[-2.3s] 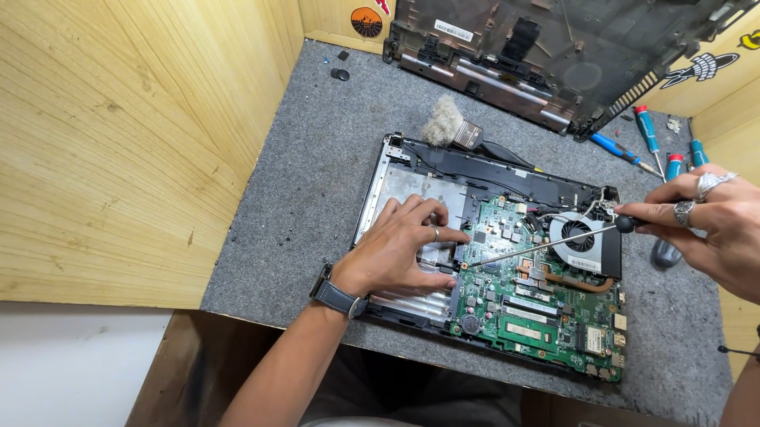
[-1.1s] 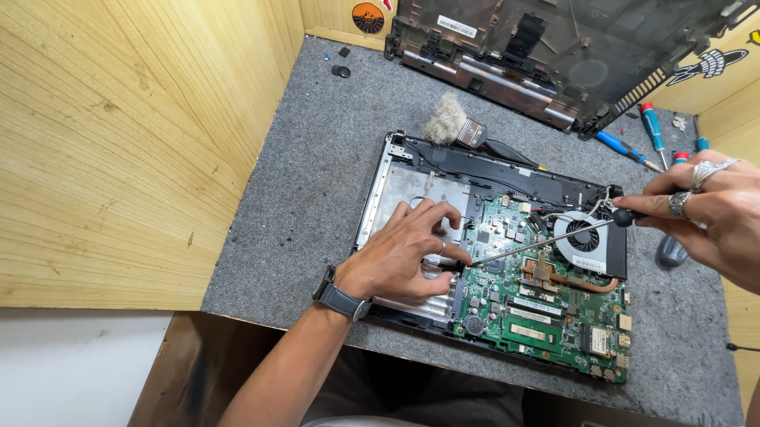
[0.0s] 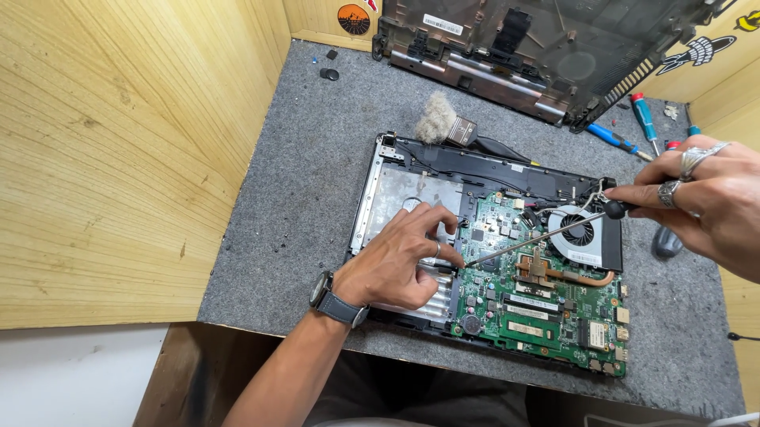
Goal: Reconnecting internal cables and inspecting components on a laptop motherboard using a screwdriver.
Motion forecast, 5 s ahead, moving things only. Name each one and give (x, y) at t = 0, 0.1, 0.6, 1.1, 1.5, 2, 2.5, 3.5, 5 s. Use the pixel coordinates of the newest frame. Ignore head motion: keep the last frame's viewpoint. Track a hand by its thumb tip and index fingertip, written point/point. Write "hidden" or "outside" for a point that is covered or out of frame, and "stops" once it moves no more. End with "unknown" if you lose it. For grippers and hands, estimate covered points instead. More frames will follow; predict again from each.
long black-handled screwdriver: (606, 213) (604, 212) (604, 206) (585, 206) (591, 202) (588, 206) (584, 204) (576, 203) (567, 223)
left hand: (420, 276)/(457, 271) (421, 277)/(456, 271) (423, 283)/(456, 279) (429, 282)/(457, 274) (435, 280)/(466, 269) (430, 291)/(465, 272) (429, 289)/(450, 282) (428, 289)/(447, 284) (430, 290)/(454, 281)
right hand: (635, 214)/(608, 191) (633, 211)/(607, 188) (634, 208)/(611, 182) (599, 197)/(637, 192) (607, 193)/(634, 188) (604, 194)/(637, 193) (611, 186)/(598, 186) (596, 187)/(617, 187) (611, 209)/(608, 211)

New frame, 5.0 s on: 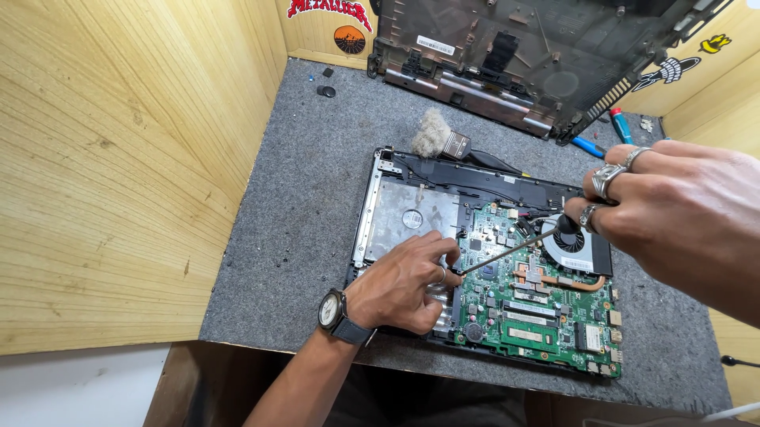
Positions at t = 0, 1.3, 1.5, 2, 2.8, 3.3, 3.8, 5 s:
long black-handled screwdriver: (558, 229) (529, 246) (530, 254) (530, 247) (592, 225) (722, 193) (641, 273) (718, 285)
left hand: (431, 297)/(453, 287) (437, 278)/(452, 262) (438, 277)/(451, 263) (439, 278)/(450, 264) (447, 270)/(457, 249) (441, 298)/(464, 286) (444, 304)/(467, 283) (514, 359)/(557, 344)
right hand: (598, 215)/(595, 217) (580, 237)/(594, 263) (589, 246)/(585, 257) (524, 274)/(523, 201) (629, 230)/(618, 203) (759, 218)/outside (641, 295)/(647, 290) (692, 313)/(723, 293)

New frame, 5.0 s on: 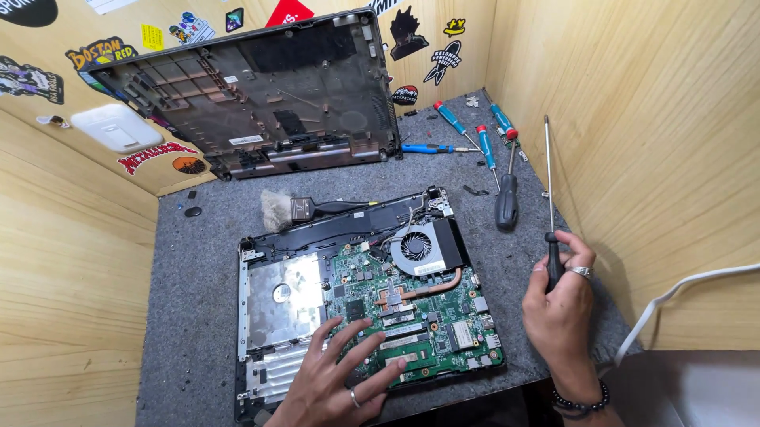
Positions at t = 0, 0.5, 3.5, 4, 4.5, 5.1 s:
long black-handled screwdriver: (552, 230) (510, 235) hidden hidden hidden (446, 235)
opened laptop with exposed green motherboard: (361, 298) (361, 298) (325, 303) (329, 318) stops
left hand: (390, 387)/(403, 362) (351, 370)/(343, 313) (272, 319)/(286, 320) (27, 360)/(43, 365) (225, 409)/(225, 415) (303, 373)/(296, 369)
right hand: (544, 266)/(559, 236) (511, 277)/(500, 269) unknown

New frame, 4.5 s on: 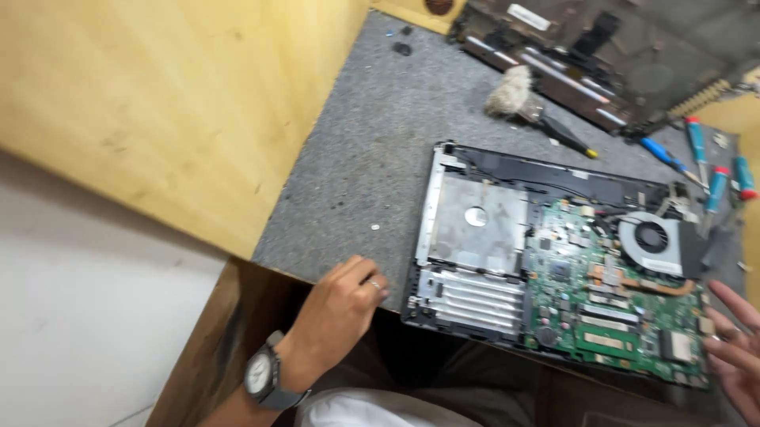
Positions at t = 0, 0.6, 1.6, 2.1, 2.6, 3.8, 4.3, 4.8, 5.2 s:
long black-handled screwdriver: hidden (670, 256) (684, 256) (696, 269) (714, 277) (736, 288) stops
left hand: (383, 290)/(380, 295) (576, 313)/(577, 307) (661, 312)/(668, 314) (650, 310)/(656, 313) (660, 315)/(653, 314) (638, 319)/(632, 318) (649, 325)/(649, 325) (654, 327)/(654, 327) (649, 319)/(643, 324)
right hand: (704, 345)/(710, 284) (666, 337)/(671, 285) (684, 299)/(696, 281) (721, 306)/(717, 290) (751, 317)/(743, 302) outside stops

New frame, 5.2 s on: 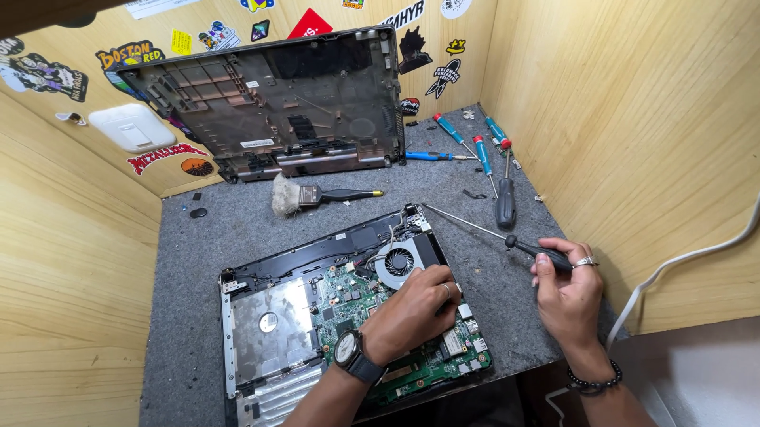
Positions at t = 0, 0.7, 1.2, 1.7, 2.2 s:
left hand: (456, 304)/(453, 311) (458, 308)/(460, 307) (456, 292)/(453, 296) stops

